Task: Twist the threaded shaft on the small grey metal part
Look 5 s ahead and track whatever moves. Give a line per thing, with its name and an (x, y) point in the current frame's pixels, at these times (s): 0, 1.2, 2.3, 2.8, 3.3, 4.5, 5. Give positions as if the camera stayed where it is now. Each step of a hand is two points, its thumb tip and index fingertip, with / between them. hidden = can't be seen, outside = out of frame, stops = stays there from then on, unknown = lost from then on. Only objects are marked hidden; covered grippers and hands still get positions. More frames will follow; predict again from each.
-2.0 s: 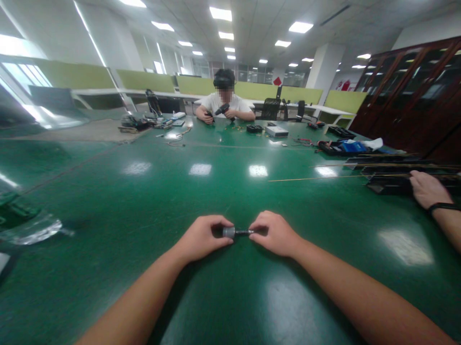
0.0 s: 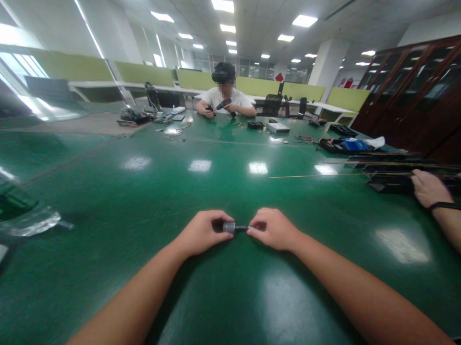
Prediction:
right hand: (249, 232)/(251, 232) (243, 234)/(242, 228) stops

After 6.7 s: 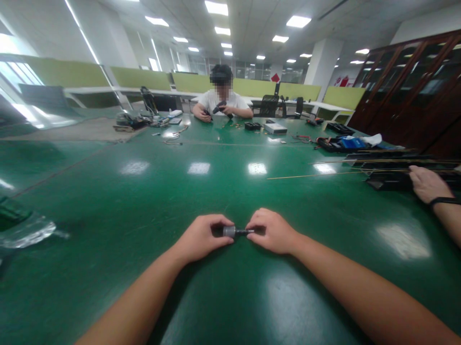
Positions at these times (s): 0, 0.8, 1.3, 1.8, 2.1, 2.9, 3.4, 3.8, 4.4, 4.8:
right hand: (249, 236)/(246, 234) (250, 236)/(247, 234) (251, 236)/(248, 233) (252, 235)/(249, 233) (252, 235)/(250, 233) (255, 235)/(251, 233) (256, 235)/(252, 233) (257, 234)/(254, 232) stops

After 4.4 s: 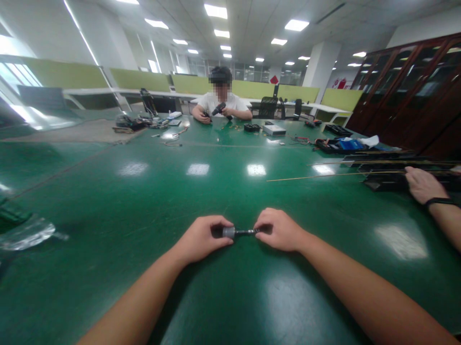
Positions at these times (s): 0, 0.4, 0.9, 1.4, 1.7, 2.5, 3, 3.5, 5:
right hand: (258, 234)/(254, 233) (259, 234)/(256, 234) (262, 233)/(259, 233) (248, 235)/(246, 233) (241, 241)/(240, 231) (244, 237)/(242, 234) stops

